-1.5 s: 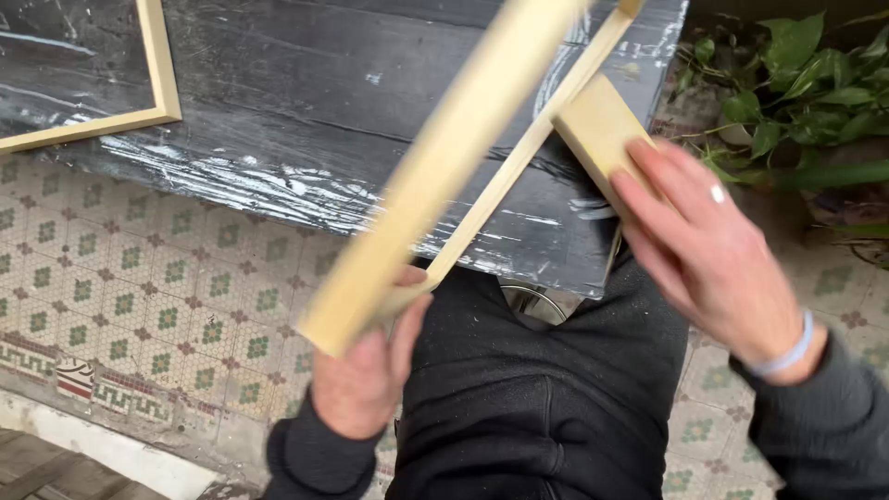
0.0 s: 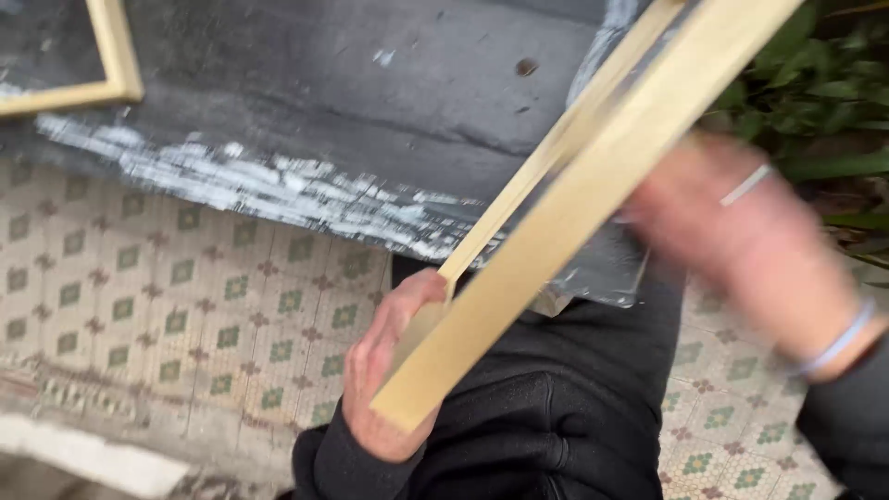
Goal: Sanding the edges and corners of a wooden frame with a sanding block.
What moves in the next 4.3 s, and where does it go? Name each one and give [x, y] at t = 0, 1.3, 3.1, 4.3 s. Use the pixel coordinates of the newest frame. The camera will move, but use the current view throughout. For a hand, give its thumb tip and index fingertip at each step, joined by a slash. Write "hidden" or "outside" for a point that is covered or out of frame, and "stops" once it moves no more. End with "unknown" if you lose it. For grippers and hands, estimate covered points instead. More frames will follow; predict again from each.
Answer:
rectangular wooden frame: [569, 187] [542, 172] [449, 68] [476, 147]
wooden sanding block: [611, 139] [650, 94] [783, 295] [635, 342]
left hand: [449, 331]/[441, 295] [421, 348]/[412, 326] [372, 245]/[367, 228] [325, 121]/[318, 107]
right hand: [584, 268]/[554, 215] [676, 122]/[651, 38] [787, 325]/[803, 289] [637, 363]/[660, 313]

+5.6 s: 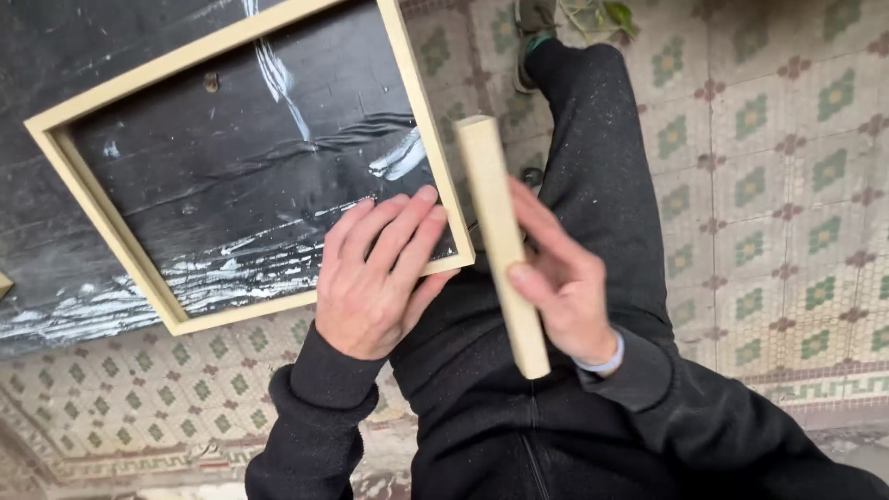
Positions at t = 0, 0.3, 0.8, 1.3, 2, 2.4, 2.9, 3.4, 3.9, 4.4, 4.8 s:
rectangular wooden frame: [264, 160] [257, 165] [263, 168] [268, 156] [277, 166] [264, 171] [267, 178] [250, 183] [268, 173] [276, 171] [275, 183]
wooden sanding block: [501, 247] [500, 256] [512, 230] [470, 222] [441, 70] [426, 99] [415, 46] [429, 77] [470, 215] [484, 249] [469, 196]
left hand: [451, 266]/[443, 208] [445, 262]/[410, 204] [444, 263]/[429, 208] [455, 255]/[434, 191] [465, 260]/[438, 179] [456, 268]/[420, 173] [456, 276]/[423, 178] [450, 268]/[417, 172] [464, 276]/[428, 177] [476, 266]/[431, 177] [475, 264]/[437, 178]
right hand: [519, 265]/[523, 193] [512, 283]/[513, 217] [516, 256]/[532, 184] [461, 258]/[474, 163] [437, 55]/[432, 31] [406, 89]/outside [405, 59]/outside [403, 104]/outside [467, 238]/[468, 139] [493, 282]/[493, 204] outside

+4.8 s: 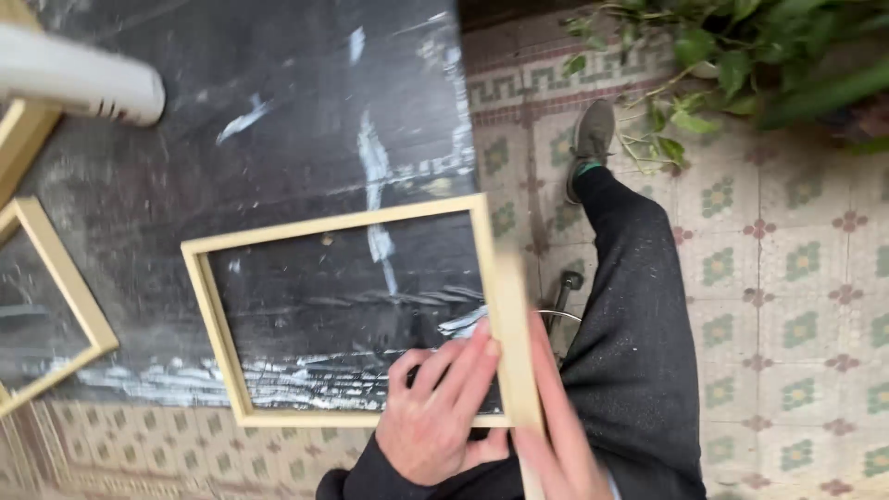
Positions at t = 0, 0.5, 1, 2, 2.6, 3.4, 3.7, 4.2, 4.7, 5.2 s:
rectangular wooden frame: [350, 319] [352, 317] [347, 310] [334, 295] [352, 306] [368, 302] [361, 303] [369, 310] [365, 304] [332, 306]
wooden sanding block: [521, 389] [505, 323] [482, 188] [487, 418] [486, 252] [495, 336] [518, 424] [515, 400] [492, 312] [503, 263]
left hand: [513, 419]/[489, 336] [498, 413]/[486, 333] [488, 412]/[483, 332] [502, 421]/[471, 328] [503, 408]/[475, 328] [496, 411]/[466, 327] [507, 408]/[471, 321] [494, 406]/[467, 326] [494, 413]/[470, 332] [490, 403]/[469, 327]
right hand: [492, 204]/[508, 125] [511, 309]/[526, 214] [466, 217]/[513, 123] [477, 428]/[508, 337] [490, 243]/[480, 218] [498, 365]/[512, 301] [517, 462]/[528, 394] [517, 434]/[525, 360] [491, 321]/[501, 257] [516, 255]/[501, 215]

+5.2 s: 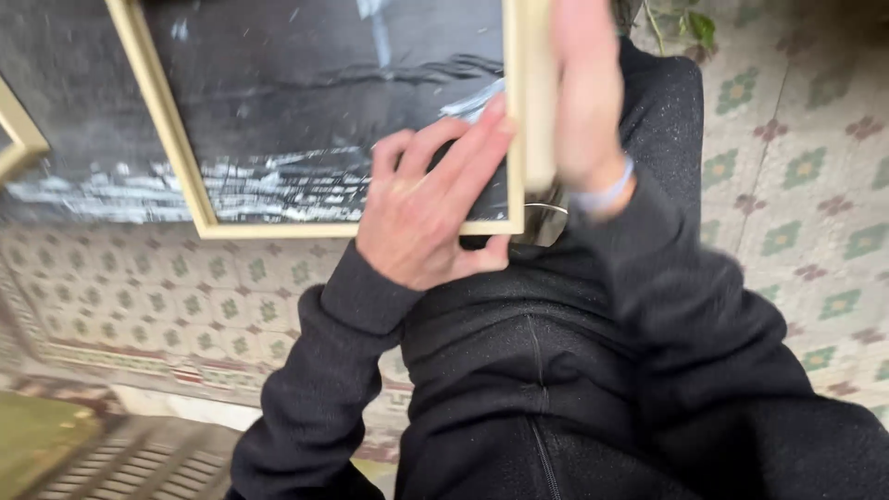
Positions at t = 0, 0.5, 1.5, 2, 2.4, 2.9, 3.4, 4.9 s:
rectangular wooden frame: [326, 76] [327, 85] [326, 103] [325, 101] [330, 104] [330, 96] [319, 90] [323, 88]
wooden sanding block: [539, 62] [553, 22] [548, 210] [533, 149] [552, 201] [567, 24] outside outside
left hand: [508, 226]/[501, 115] [506, 240]/[503, 125] [512, 237]/[501, 126] [504, 226]/[499, 120] [508, 230]/[500, 124] [502, 239]/[500, 121] [492, 224]/[495, 110] [483, 246]/[473, 137]
right hand: [564, 38]/outside outside [533, 237]/[584, 164] [524, 176]/[531, 79] [559, 216]/[576, 155] [539, 53]/outside outside outside

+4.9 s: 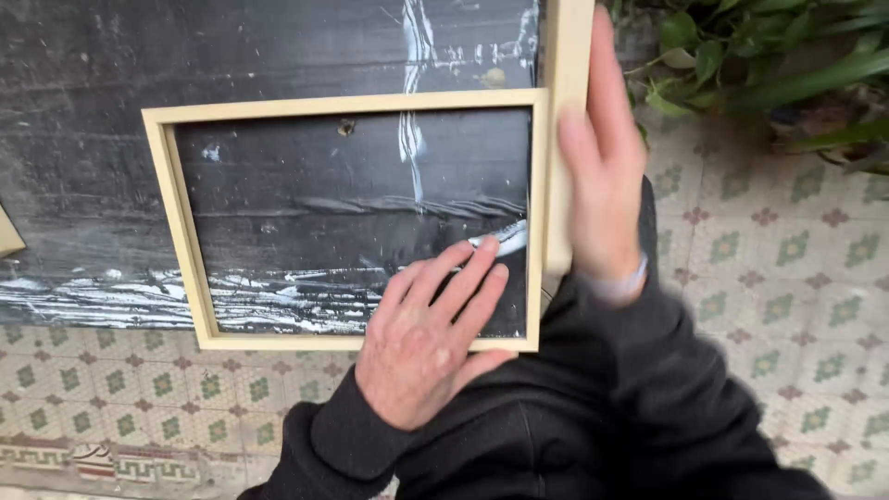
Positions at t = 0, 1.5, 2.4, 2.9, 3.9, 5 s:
rectangular wooden frame: [354, 225] [374, 235] [391, 222] [399, 214] [433, 203] [421, 192]
wooden sanding block: [565, 118] [720, 276] [745, 300] [708, 302] [710, 303] [575, 336]
left hand: [499, 368]/[495, 276] [457, 362]/[461, 337] unknown
right hand: [568, 107]/[597, 30] [724, 294]/[746, 235] [744, 319]/[769, 259] [711, 321]/[732, 260] [718, 326]/[740, 258] [575, 379]/[597, 306]

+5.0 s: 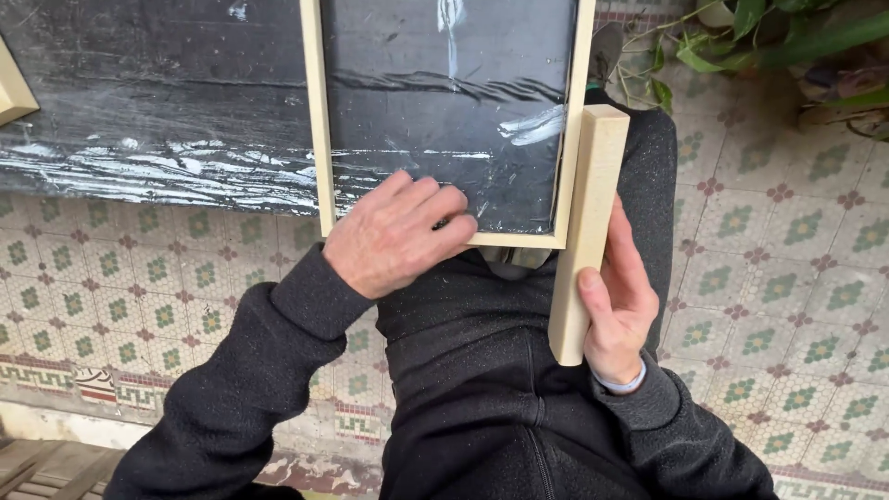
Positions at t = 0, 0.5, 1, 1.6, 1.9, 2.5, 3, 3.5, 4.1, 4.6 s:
rectangular wooden frame: [447, 62] [450, 55] [447, 34] [450, 32] [439, 30] [445, 46] [439, 42] [430, 67] [436, 78] [437, 33]
wooden sanding block: [588, 233] [576, 240] [610, 219] [577, 117] [568, 267] [561, 91] [574, 140] [556, 258] [585, 79] outside
left hand: [458, 237]/[457, 223] [485, 251]/[481, 206] [536, 251]/[552, 180] [528, 249]/[544, 145] [537, 248]/[538, 139] [527, 256]/[541, 152] [525, 256]/[539, 149] [541, 249]/[545, 140] [536, 260]/[546, 150] [535, 261]/[550, 145]
right hand: [583, 273]/[613, 207] [568, 275]/[600, 214] [616, 248]/[640, 189] [574, 125]/[599, 60] [561, 266]/[594, 186] [565, 77]/[577, 32] [569, 170]/[602, 101] [611, 144]/[586, 99] [585, 89]/[630, 9] outside

